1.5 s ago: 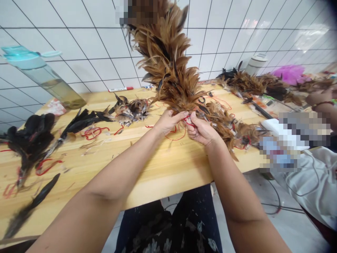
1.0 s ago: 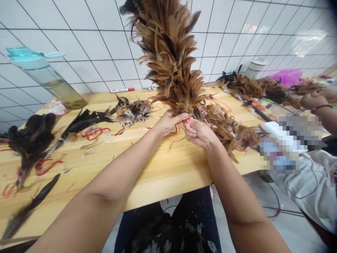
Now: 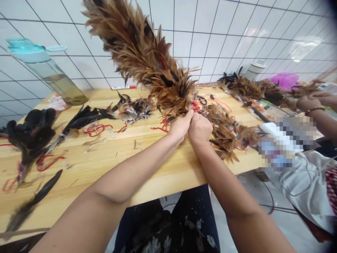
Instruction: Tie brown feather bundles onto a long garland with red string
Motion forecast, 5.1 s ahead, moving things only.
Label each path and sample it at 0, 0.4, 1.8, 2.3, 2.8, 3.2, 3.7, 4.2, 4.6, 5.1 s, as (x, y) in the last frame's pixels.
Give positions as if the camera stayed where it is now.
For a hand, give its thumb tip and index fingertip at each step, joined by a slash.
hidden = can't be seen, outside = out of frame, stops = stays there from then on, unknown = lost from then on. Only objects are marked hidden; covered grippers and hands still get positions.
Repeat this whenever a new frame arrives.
brown feather garland: (147, 56) (177, 49) (178, 56) (178, 59) (169, 58) (155, 53) (191, 53) (190, 50) (202, 49) (198, 46)
left hand: (195, 109)/(193, 114) (196, 113)/(193, 116) (198, 114)/(193, 113) (195, 119)/(192, 116) (195, 114)/(195, 117) (197, 111)/(197, 117) (198, 112)/(190, 117) (197, 115)/(193, 117) (196, 115)/(197, 118) (193, 116)/(192, 120)
right hand: (193, 115)/(191, 119) (191, 114)/(190, 123) (194, 114)/(190, 120) (191, 120)/(195, 124) (196, 116)/(193, 118) (195, 116)/(192, 119) (193, 112)/(188, 121) (193, 114)/(192, 121) (197, 110)/(199, 118) (196, 111)/(196, 117)

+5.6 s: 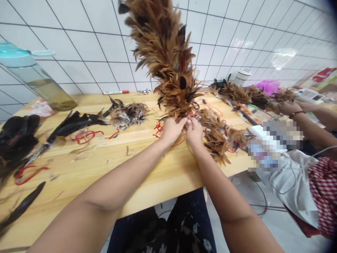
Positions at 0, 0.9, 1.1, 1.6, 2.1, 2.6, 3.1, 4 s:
brown feather garland: (166, 55) (168, 54) (175, 54) (203, 72) (260, 93) (267, 110) (265, 122) (283, 146)
red binding string: hidden hidden hidden (178, 120) (176, 129) (179, 131) (182, 134) (195, 124)
left hand: (186, 118)/(185, 122) (186, 117)/(182, 126) (183, 117)/(179, 123) (181, 112)/(176, 114) (189, 126)/(191, 125) (194, 130)/(193, 131) (196, 134)/(193, 136) (190, 134)/(189, 135)
right hand: (188, 121)/(185, 124) (185, 122)/(181, 118) (181, 123)/(175, 119) (193, 113)/(187, 114) (190, 128)/(185, 113) (196, 127)/(198, 129) (194, 133)/(198, 133) (207, 120)/(213, 123)

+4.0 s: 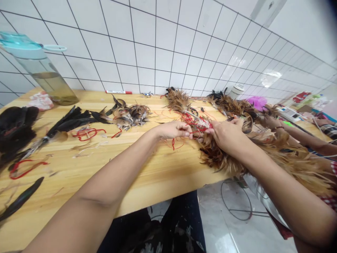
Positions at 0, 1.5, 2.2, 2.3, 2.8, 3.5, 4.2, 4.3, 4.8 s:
brown feather garland: (269, 155) (239, 174) (237, 173) (238, 173) (239, 172) (240, 174) (238, 175) (236, 175) (235, 174)
red binding string: (197, 131) (192, 123) (193, 130) (195, 129) (200, 128) (206, 128) (204, 125) (203, 125) (201, 128)
left hand: (192, 139)/(191, 140) (191, 109)/(189, 109) (198, 123)/(191, 119) (198, 123)/(193, 118) (204, 121)/(198, 122) (202, 126)/(209, 126) (208, 123)/(204, 121) (209, 125)/(206, 122) (208, 133)/(208, 129)
right hand: (207, 128)/(212, 131) (203, 131)/(205, 137) (202, 133)/(204, 140) (203, 132)/(205, 139) (208, 128)/(211, 133) (202, 129)/(207, 130) (207, 127)/(205, 134) (206, 128)/(205, 135) (201, 133)/(206, 138)

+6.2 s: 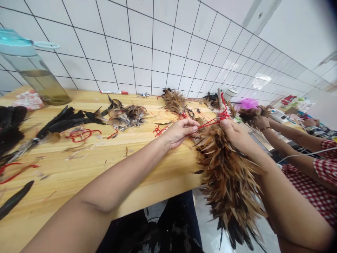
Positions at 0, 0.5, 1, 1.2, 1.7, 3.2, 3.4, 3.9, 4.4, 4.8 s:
brown feather garland: (229, 176) (232, 175) (236, 179) (235, 179) (229, 181) (225, 186) (223, 186) (222, 186) (222, 182) (224, 183)
red binding string: (219, 119) (227, 121) (232, 124) (231, 125) (215, 126) (195, 134) (196, 135) (202, 135) (205, 131) (204, 129)
left hand: (201, 129)/(197, 126) (197, 128)/(191, 131) (178, 128)/(177, 131) (172, 120)/(174, 118) (201, 137)/(198, 139) (192, 103)/(187, 108) (196, 108)/(189, 111) (206, 124)/(197, 119) (203, 124)/(196, 126) (205, 123)/(201, 124)
right hand: (219, 118)/(216, 131) (230, 119)/(225, 136) (234, 122)/(218, 133) (231, 124)/(219, 138) (213, 124)/(205, 137) (197, 139)/(197, 149) (197, 142)/(195, 150) (202, 139)/(201, 150) (203, 133)/(197, 140) (201, 131)/(200, 140)

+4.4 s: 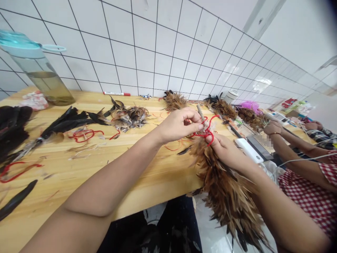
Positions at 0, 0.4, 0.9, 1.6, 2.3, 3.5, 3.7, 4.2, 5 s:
brown feather garland: (224, 184) (225, 185) (228, 184) (228, 184) (227, 181) (222, 188) (224, 188) (232, 191) (216, 219)
red binding string: (206, 133) (206, 131) (206, 134) (215, 127) (222, 127) (218, 127) (222, 127) (229, 130) (202, 165)
left hand: (204, 127)/(198, 128) (207, 125)/(203, 127) (207, 130)/(206, 125) (213, 139)/(227, 115) (211, 136)/(210, 127) (211, 133)/(203, 126) (210, 135)/(203, 128) (189, 127)/(192, 126) (198, 124)/(192, 125)
right hand: (205, 136)/(198, 142) (203, 133)/(201, 142) (202, 136)/(200, 141) (211, 129)/(208, 138) (222, 129)/(210, 138) (218, 126)/(202, 136) (223, 127)/(206, 137) (232, 131)/(217, 144) (201, 170)/(198, 186)

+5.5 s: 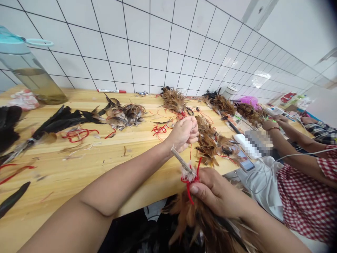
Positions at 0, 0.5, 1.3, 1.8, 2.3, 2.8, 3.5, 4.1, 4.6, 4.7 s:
brown feather garland: (211, 228) (231, 202) (252, 93) (219, 79) (211, 94) (208, 106) stops
red binding string: (191, 177) (188, 151) (185, 121) (199, 128) (221, 122) (220, 129) stops
left hand: (197, 128)/(192, 127) (207, 149)/(208, 151) (185, 120)/(184, 124) (202, 120)/(202, 124) (221, 116)/(223, 120) (222, 124)/(222, 122) unknown
right hand: (188, 186)/(192, 197) (199, 156)/(203, 161) unknown

